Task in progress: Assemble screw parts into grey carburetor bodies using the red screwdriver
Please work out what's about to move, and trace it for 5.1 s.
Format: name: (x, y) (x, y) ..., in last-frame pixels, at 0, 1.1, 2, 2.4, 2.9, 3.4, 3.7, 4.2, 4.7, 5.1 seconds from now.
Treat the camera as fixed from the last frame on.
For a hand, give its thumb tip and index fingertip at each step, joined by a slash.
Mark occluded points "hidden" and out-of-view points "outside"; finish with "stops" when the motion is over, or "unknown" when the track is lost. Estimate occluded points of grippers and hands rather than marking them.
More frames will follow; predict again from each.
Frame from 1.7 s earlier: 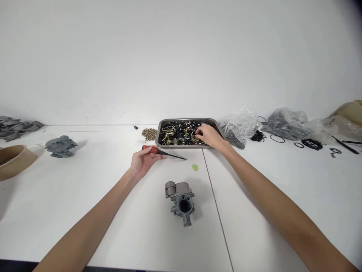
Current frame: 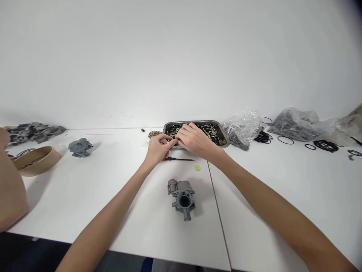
round brass valve disc: (197, 168) (197, 168) (197, 168) (197, 168) (197, 168) (198, 167) (198, 167) (196, 168) (184, 181) (183, 186)
brass shaft with black lever: (174, 140) (160, 198) (172, 201) stops
left hand: (179, 140)/(174, 141) (161, 203)/(156, 196) (168, 206)/(169, 202) (168, 208)/(169, 203) (167, 208)/(170, 205) (163, 152)/(164, 153) (163, 152)/(163, 151) (166, 157)/(166, 155) stops
right hand: (179, 138)/(180, 140) (175, 166)/(168, 185) (174, 171)/(169, 185) (174, 171)/(169, 185) (174, 170)/(169, 185) (181, 168)/(181, 170) (197, 167)/(197, 161) (196, 173)/(196, 170) (186, 182)/(181, 183) (186, 184)/(181, 189)

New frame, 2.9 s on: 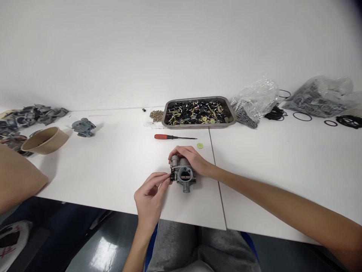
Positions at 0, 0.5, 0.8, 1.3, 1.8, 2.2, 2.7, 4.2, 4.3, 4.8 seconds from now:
round brass valve disc: (200, 146) (200, 145) (201, 145) (199, 146) (186, 156) (184, 161) (184, 169) (185, 176) stops
left hand: (169, 180)/(172, 178) (164, 130)/(166, 131) (165, 130)/(165, 130) (168, 136)/(168, 134) (167, 135)/(167, 134) (166, 135)/(167, 134) (165, 134)/(166, 134) (168, 139)/(166, 136) (168, 139)/(166, 136) (165, 137)/(163, 133)
right hand: (176, 146)/(171, 161) (183, 144)/(184, 147) (200, 145)/(200, 139) (199, 150)/(199, 147) (188, 157)/(182, 158) (188, 159)/(182, 163) (186, 167)/(184, 169) (198, 135)/(197, 137) (202, 135)/(200, 135) (194, 140)/(196, 134)

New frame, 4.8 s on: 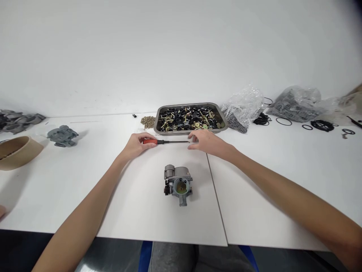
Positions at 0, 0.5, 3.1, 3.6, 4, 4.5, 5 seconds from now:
red-handled screwdriver: (161, 142) (166, 141) hidden (143, 106) (139, 111) (171, 131) (173, 139)
tiny brass screw: hidden hidden (179, 151) (171, 157) (171, 165) (178, 179) (175, 173)
right hand: (188, 147)/(189, 140) (175, 146)/(174, 140) (177, 158)/(177, 156) (179, 175)/(170, 161) (191, 206)/(161, 183) (185, 203)/(164, 189) (185, 203)/(164, 189)

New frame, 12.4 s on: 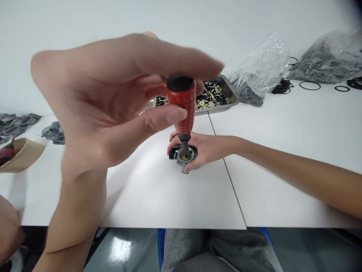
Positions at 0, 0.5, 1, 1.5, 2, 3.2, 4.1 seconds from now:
red-handled screwdriver: hidden hidden hidden (182, 120) hidden (175, 125) (177, 128)

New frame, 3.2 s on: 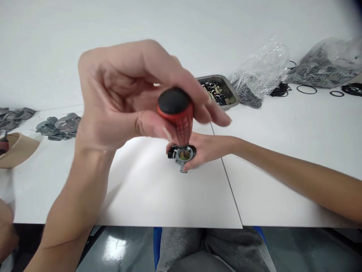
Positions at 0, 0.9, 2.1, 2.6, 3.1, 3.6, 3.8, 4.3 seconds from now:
red-handled screwdriver: (179, 121) (181, 124) hidden (172, 108) (177, 115) (177, 109) (169, 102) (172, 104)

